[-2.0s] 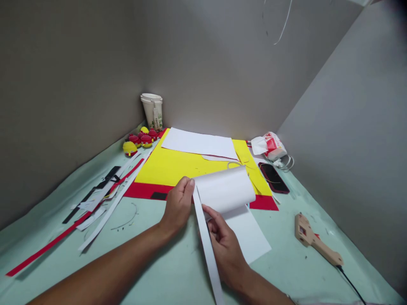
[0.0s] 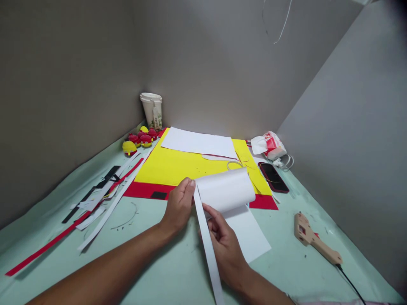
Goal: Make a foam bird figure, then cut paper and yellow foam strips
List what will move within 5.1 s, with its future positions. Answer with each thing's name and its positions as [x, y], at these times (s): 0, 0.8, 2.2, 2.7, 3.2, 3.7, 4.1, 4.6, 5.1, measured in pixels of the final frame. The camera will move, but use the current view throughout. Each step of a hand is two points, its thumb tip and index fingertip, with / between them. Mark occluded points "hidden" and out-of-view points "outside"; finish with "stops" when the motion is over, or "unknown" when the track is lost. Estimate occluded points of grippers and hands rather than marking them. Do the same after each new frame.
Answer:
white-backed yellow corrugated sheet: [232, 208] [233, 210] [233, 211] [234, 211] [235, 213] [235, 213] [237, 212] [244, 210] [240, 202]
white-backed yellow corrugated strip: [207, 241] [208, 243] [206, 243] [207, 243] [206, 243] [206, 243] [205, 241] [204, 236] [202, 233]
black-handled scissors: hidden hidden hidden [208, 224] [208, 225] [208, 224] [207, 222] [209, 217] [214, 205]
left hand: [195, 182]/[191, 196] [196, 182]/[192, 197] [194, 182]/[192, 196] [196, 183]/[193, 196] [198, 184]/[194, 198] [199, 185]/[194, 199] [199, 184]/[195, 198] [193, 177]/[189, 189] [192, 177]/[186, 176]
right hand: [201, 230]/[201, 208] [202, 230]/[201, 207] [202, 229]/[200, 207] [202, 228]/[201, 207] [204, 227]/[202, 206] [204, 225]/[203, 205] [204, 223]/[202, 205] [203, 218]/[205, 201] [211, 204]/[207, 200]

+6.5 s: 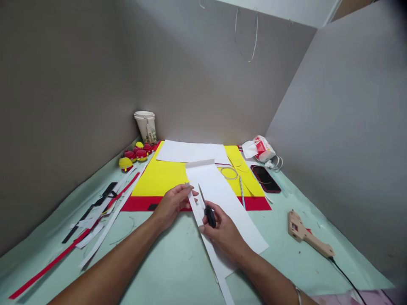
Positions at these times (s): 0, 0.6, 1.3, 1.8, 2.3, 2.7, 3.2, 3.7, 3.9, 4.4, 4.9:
white-backed yellow corrugated strip: [207, 241] [203, 235] [205, 220] [208, 204] [206, 211] [181, 238] [184, 238] [191, 236] [196, 238] [198, 241] [200, 238]
black-handled scissors: [207, 209] [207, 209] [206, 210] [214, 201] [210, 207] [204, 211] [209, 207] [218, 199] [214, 201] [218, 195] [217, 196]
left hand: [192, 189]/[194, 189] [186, 185]/[187, 185] [172, 178]/[177, 177] [177, 190]/[180, 177] [192, 188]/[198, 188] [180, 181]/[185, 181] [181, 185]/[187, 181] [200, 206]/[205, 197] [205, 213]/[210, 206] [208, 212]/[209, 209] [210, 213]/[210, 201]
right hand: [201, 227]/[203, 204] [203, 224]/[203, 205] [201, 225]/[202, 207] [213, 210]/[213, 204] [204, 221]/[205, 205] [202, 223]/[202, 210] [203, 220]/[208, 203] [215, 208]/[218, 194] [216, 206]/[212, 197] [215, 206]/[209, 201] [211, 209]/[208, 202]

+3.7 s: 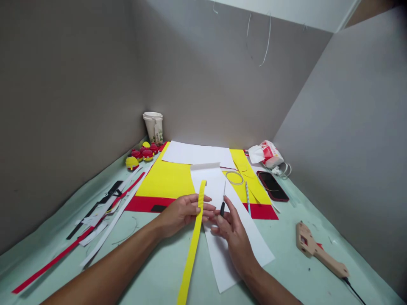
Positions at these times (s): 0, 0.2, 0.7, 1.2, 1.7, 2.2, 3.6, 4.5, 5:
white-backed yellow corrugated strip: [194, 241] [200, 244] [201, 248] [203, 245] [209, 247] [207, 249] [213, 235] [207, 227] [207, 224]
black-handled scissors: [223, 204] [219, 207] [223, 200] [222, 201] [219, 203] [210, 207] stops
left hand: [204, 211]/[210, 202] [210, 219]/[215, 211] [213, 218]/[214, 214] [215, 219]/[215, 206] [216, 221]/[218, 210] [206, 201]/[207, 203] [191, 187]/[190, 189] [181, 182]/[179, 181] [178, 180]/[176, 179]
right hand: [220, 214]/[223, 199] [221, 212]/[217, 202] [220, 212]/[214, 206] [215, 215]/[212, 207] [213, 216]/[210, 220] [206, 227]/[204, 229] [211, 222]/[212, 237] [209, 229]/[208, 235] [211, 227]/[211, 236]

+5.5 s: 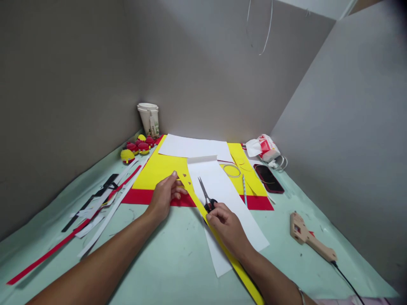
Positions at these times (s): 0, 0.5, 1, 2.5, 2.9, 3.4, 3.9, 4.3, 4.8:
black-handled scissors: [207, 200] [207, 200] [207, 200] [210, 206] [207, 210] [214, 203] [207, 213] stops
left hand: [180, 172]/[182, 180] [194, 184]/[189, 195] [183, 176]/[182, 185] [193, 184]/[194, 185] [187, 181]/[187, 181] [195, 188]/[196, 188] [195, 187]/[195, 185] [194, 187]/[192, 185] [196, 188]/[194, 189]
right hand: [209, 215]/[208, 224] [208, 214]/[207, 222] [208, 215]/[206, 222] [210, 213]/[208, 205] [209, 216]/[204, 209] [212, 208]/[210, 202] [207, 225]/[203, 210] stops

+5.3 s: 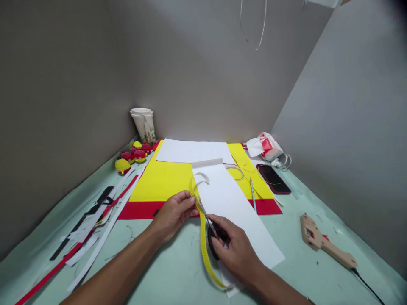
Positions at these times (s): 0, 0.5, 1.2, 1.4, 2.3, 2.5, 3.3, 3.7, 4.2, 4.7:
right hand: [214, 242]/[205, 218] [214, 240]/[205, 218] [215, 240]/[205, 218] [215, 241]/[205, 218] [216, 242]/[206, 220] [215, 241]/[206, 219] [214, 233]/[209, 215] [215, 236]/[208, 219] stops

